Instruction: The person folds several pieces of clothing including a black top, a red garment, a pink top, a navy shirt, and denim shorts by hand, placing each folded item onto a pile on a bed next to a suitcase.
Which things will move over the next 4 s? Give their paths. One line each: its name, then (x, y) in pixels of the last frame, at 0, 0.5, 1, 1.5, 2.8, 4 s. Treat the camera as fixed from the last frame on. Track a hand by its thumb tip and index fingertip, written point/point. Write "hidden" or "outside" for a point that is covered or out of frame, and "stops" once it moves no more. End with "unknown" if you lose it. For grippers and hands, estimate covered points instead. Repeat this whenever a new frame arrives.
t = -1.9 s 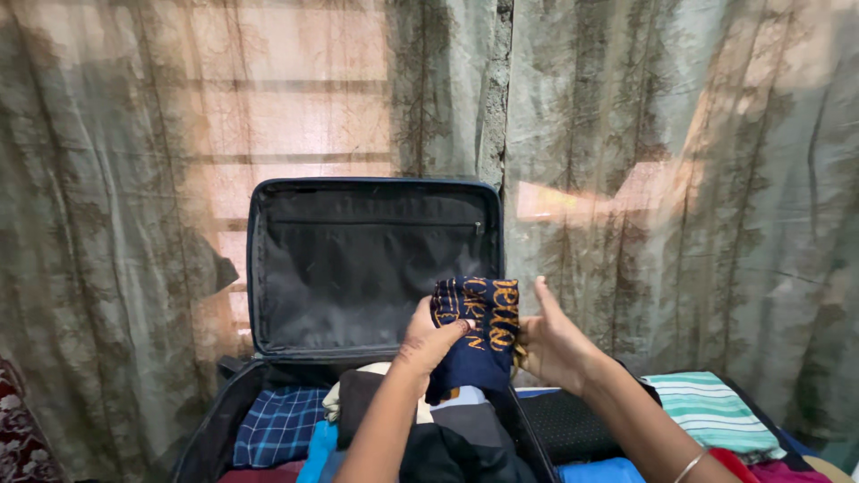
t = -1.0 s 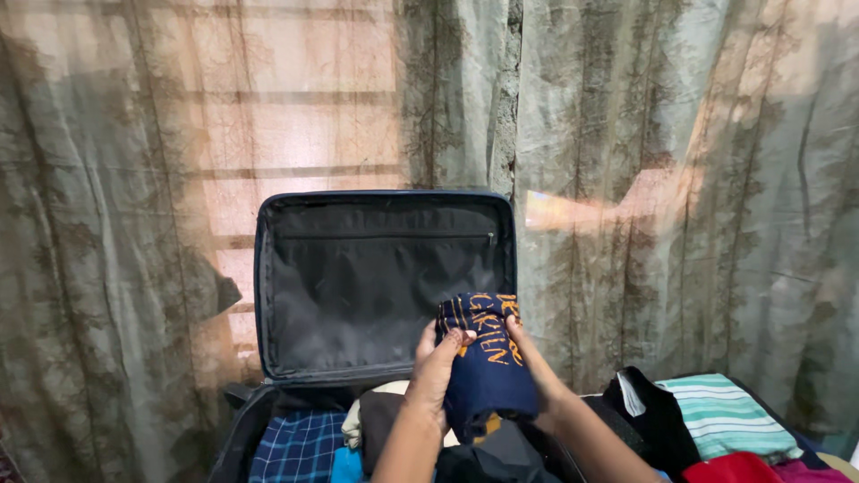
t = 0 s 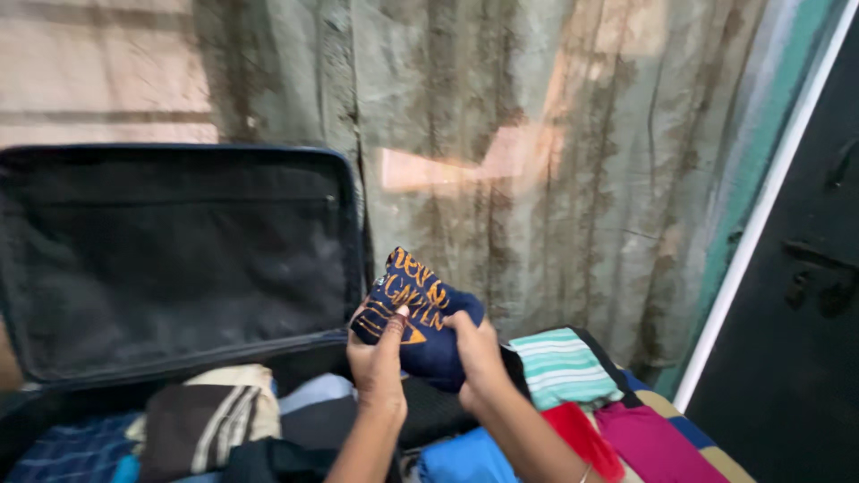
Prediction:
navy shirt with orange lettering: (420, 322) (556, 343) (640, 358) (655, 417) (649, 422) (600, 428)
left hand: (397, 309)/(376, 294) (507, 335)/(523, 339) (599, 358)/(602, 366) (654, 431)/(631, 392) (634, 412)/(628, 405) (181, 440)/(154, 434)
right hand: (445, 318)/(441, 307) (567, 331)/(555, 329) (648, 337)/(640, 346) (644, 397)/(638, 405) (627, 410)/(621, 403) (256, 418)/(251, 428)

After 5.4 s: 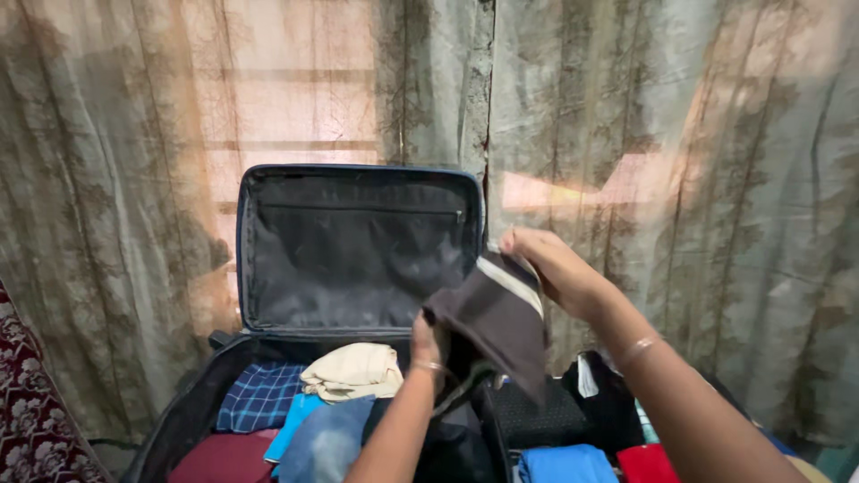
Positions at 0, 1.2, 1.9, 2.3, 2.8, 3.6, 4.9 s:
dark brown pants with white side stripes: (491, 326) (509, 357) (450, 284) (462, 307) (426, 295) (441, 323) (475, 349)
left hand: (433, 305)/(449, 300) (472, 315)/(454, 296) (384, 196)/(391, 211) (438, 186)/(411, 204) (395, 190)/(393, 206) (412, 246)/(393, 254) (454, 270)/(459, 274)
right hand: (512, 239)/(504, 252) (511, 269)/(496, 229) (519, 189)/(510, 172) (436, 203)/(453, 193) (446, 302)/(448, 271) (467, 247)/(460, 255) (501, 263)/(498, 256)

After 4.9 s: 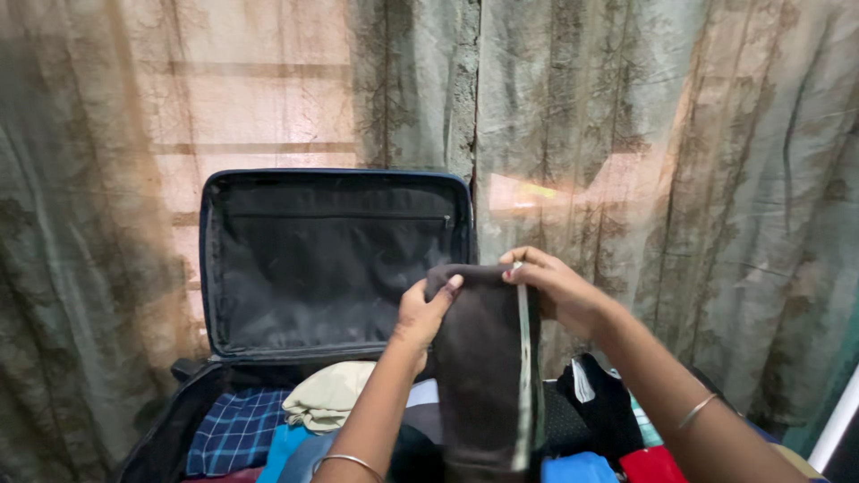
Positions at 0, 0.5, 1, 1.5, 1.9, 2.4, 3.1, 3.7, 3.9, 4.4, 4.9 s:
dark brown pants with white side stripes: (486, 365) (516, 350) (471, 308) (475, 315) (511, 350) (570, 341) (723, 417) (750, 451) (761, 459) (752, 456) (756, 468)
left hand: (455, 279)/(458, 282) (475, 289)/(432, 296) (418, 283)/(465, 289) (441, 297)/(445, 290) (462, 301)/(467, 298) (546, 313)/(546, 316) (694, 389)/(675, 403) (736, 445)/(688, 412) (743, 447)/(715, 407) (749, 461)/(717, 432) (729, 463)/(710, 425)
right hand: (510, 272)/(503, 263) (517, 301)/(514, 306) (477, 267)/(465, 279) (506, 298)/(482, 327) (526, 299)/(512, 296) (602, 306)/(588, 302) (741, 380)/(740, 385) (751, 418)/(750, 420) (741, 425)/(741, 421) (738, 416)/(748, 398) (725, 435)/(733, 413)

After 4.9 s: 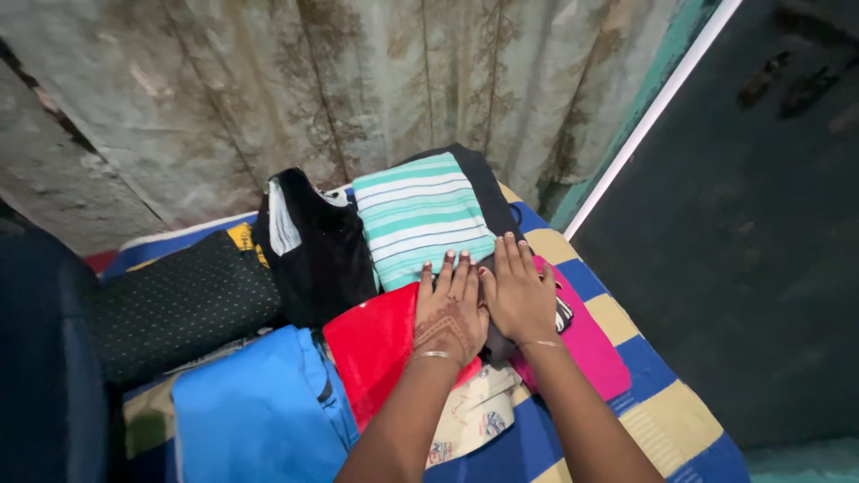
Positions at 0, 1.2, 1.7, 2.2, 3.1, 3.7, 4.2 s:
left hand: (480, 310)/(470, 264) outside outside outside outside outside unknown
right hand: (483, 274)/(501, 240) outside outside outside outside outside unknown

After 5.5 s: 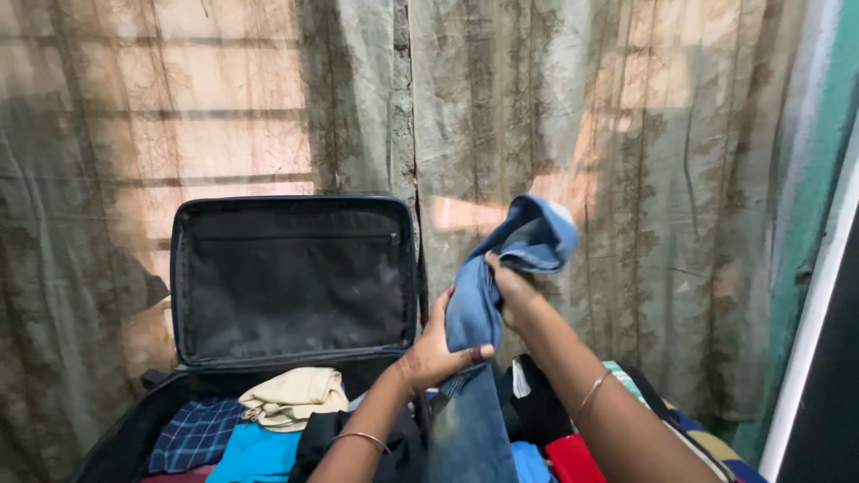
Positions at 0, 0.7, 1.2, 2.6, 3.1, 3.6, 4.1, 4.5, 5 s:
faded blue denim jeans: (481, 329) (372, 394) (363, 354) (325, 330) (338, 347) (374, 337) (360, 319) (335, 344) (374, 336)
left hand: (479, 346)/(445, 291) (414, 308)/(411, 317) (385, 297)/(377, 306) (361, 217)/(365, 223) (382, 271)/(368, 235) (379, 232)/(386, 240) (370, 219)/(382, 216) (357, 236)/(372, 244) (379, 291)/(371, 251)
right hand: (486, 257)/(486, 261) (401, 353)/(398, 306) (398, 239)/(410, 241) (376, 239)/(400, 224) (398, 246)/(401, 244) (400, 249)/(392, 249) (416, 228)/(412, 221) (406, 258)/(401, 266) (423, 274)/(430, 236)

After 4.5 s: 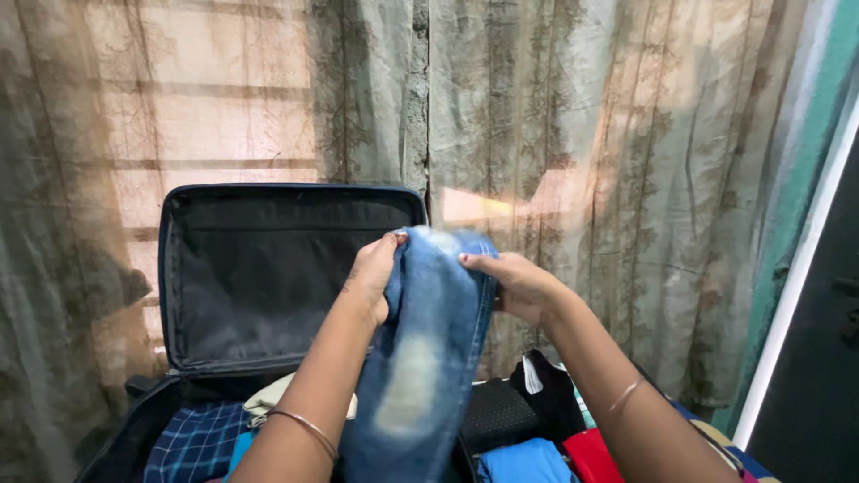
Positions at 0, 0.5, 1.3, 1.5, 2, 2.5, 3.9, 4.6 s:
faded blue denim jeans: (423, 352) (461, 343) (456, 355) (448, 361) (416, 343) (407, 320) (420, 346) (441, 327)
left hand: (404, 231)/(419, 240) (428, 289)/(413, 247) (412, 274)/(422, 279) (406, 267)/(420, 271) (368, 254)/(393, 254) (360, 258)/(374, 257) (383, 274)/(396, 282) (412, 292)/(378, 308)
right hand: (465, 255)/(455, 263) (479, 273)/(481, 232) (465, 254)/(471, 256) (461, 266)/(476, 236) (434, 310)/(432, 303) (433, 286)/(423, 278) (451, 269)/(458, 264) (453, 292)/(448, 299)

